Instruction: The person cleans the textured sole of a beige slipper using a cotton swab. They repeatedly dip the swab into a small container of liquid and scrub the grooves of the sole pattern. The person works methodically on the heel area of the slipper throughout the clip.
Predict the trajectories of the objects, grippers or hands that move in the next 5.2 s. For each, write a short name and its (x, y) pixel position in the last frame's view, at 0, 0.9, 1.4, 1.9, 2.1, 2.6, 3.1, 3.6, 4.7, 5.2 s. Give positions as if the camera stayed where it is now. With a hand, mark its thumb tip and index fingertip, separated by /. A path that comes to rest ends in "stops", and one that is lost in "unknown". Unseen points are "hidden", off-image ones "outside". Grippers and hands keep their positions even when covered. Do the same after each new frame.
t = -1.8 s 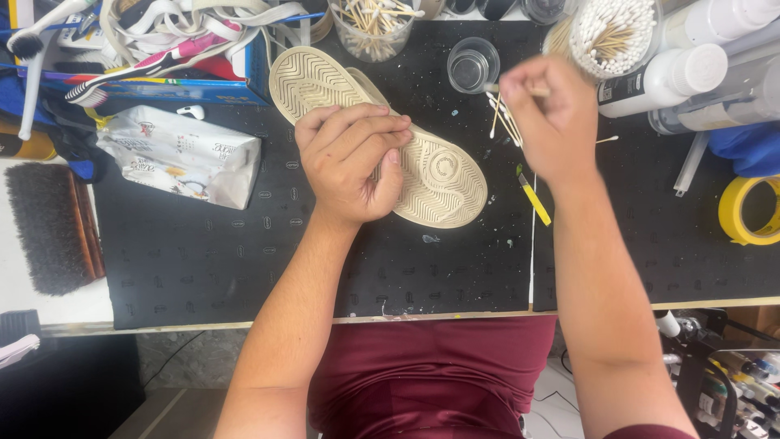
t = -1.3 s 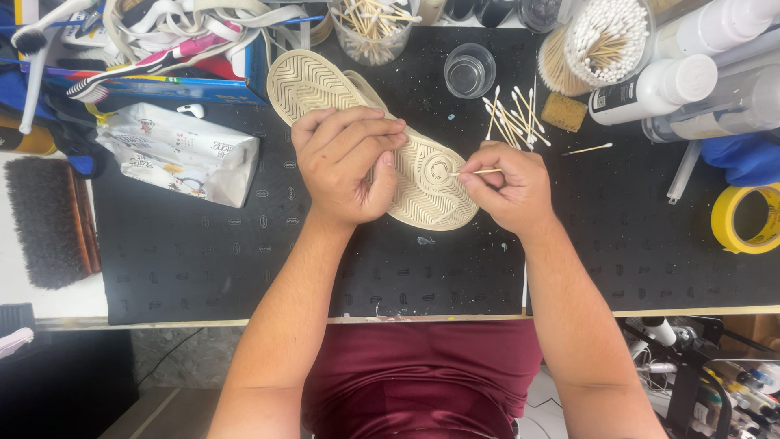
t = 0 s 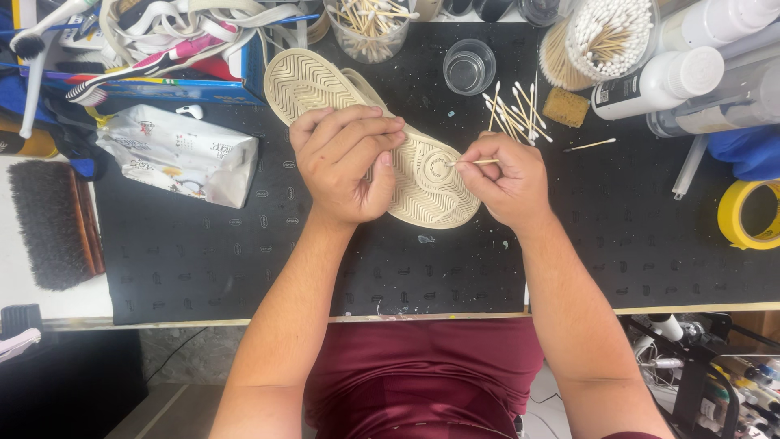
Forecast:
right hand: (460, 165)/(468, 163) (457, 163)/(464, 161) (457, 158)/(466, 158) (460, 164)/(471, 164) (457, 160)/(468, 162) (458, 170)/(470, 169) (455, 178)/(462, 171) (459, 174)/(466, 168) (459, 176)/(467, 171) (453, 181)/(461, 174)

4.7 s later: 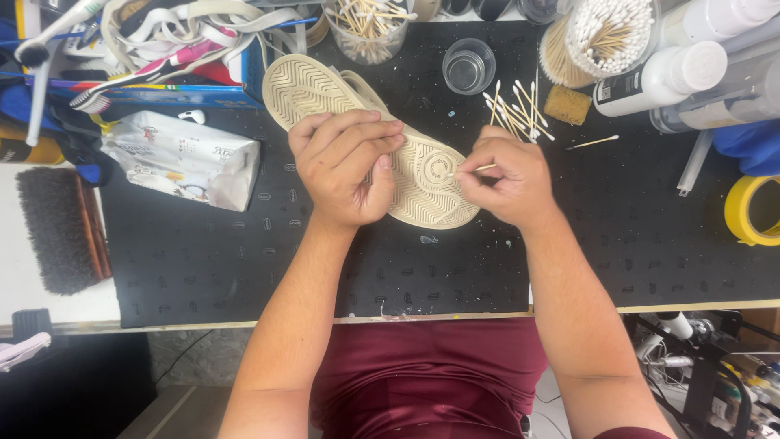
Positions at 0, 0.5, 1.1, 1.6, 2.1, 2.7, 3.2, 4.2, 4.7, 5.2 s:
wooden cotton swab: (475, 169) (469, 173) (462, 170) (468, 171) (511, 129) (530, 122) (457, 52) hidden hidden hidden
wooden cotton swab: hidden hidden hidden hidden hidden hidden hidden hidden (529, 135) (527, 114)
left hand: (387, 152)/(399, 142) (385, 150)/(399, 141) (393, 160)/(404, 133) (386, 161)/(403, 133) (399, 173)/(405, 135) (411, 158)/(408, 147) (391, 164)/(406, 147) (391, 162)/(408, 143) (385, 165)/(394, 154) (375, 163)/(378, 169)
right hand: (459, 175)/(467, 169) (453, 179)/(461, 172) (449, 174)/(457, 168) (449, 173)/(453, 167) (504, 126)/(508, 125) (521, 114)/(522, 105) (453, 48)/(449, 46) (517, 138)/(520, 128) (530, 150)/(530, 125) (522, 114)/(524, 113)

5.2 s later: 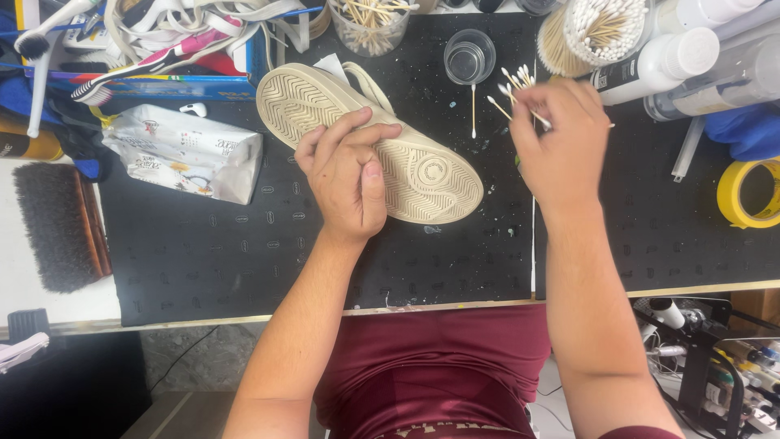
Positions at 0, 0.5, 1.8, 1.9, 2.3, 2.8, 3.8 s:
wooden cotton swab: (525, 107) (488, 64) (472, 171) (472, 185) (468, 186) (467, 169) (464, 165)
left hand: (375, 157)/(377, 164) (387, 159)/(387, 164) (400, 143)/(403, 144) (398, 143)/(402, 143) (398, 142)/(402, 143) (399, 147)/(403, 147) (399, 152)/(399, 152)
right hand: (520, 107)/(522, 106) (480, 59)/(479, 56) (455, 169)/(466, 169) (450, 179)/(461, 179) (450, 174)/(460, 176) (452, 168)/(462, 168) (449, 163)/(461, 163)

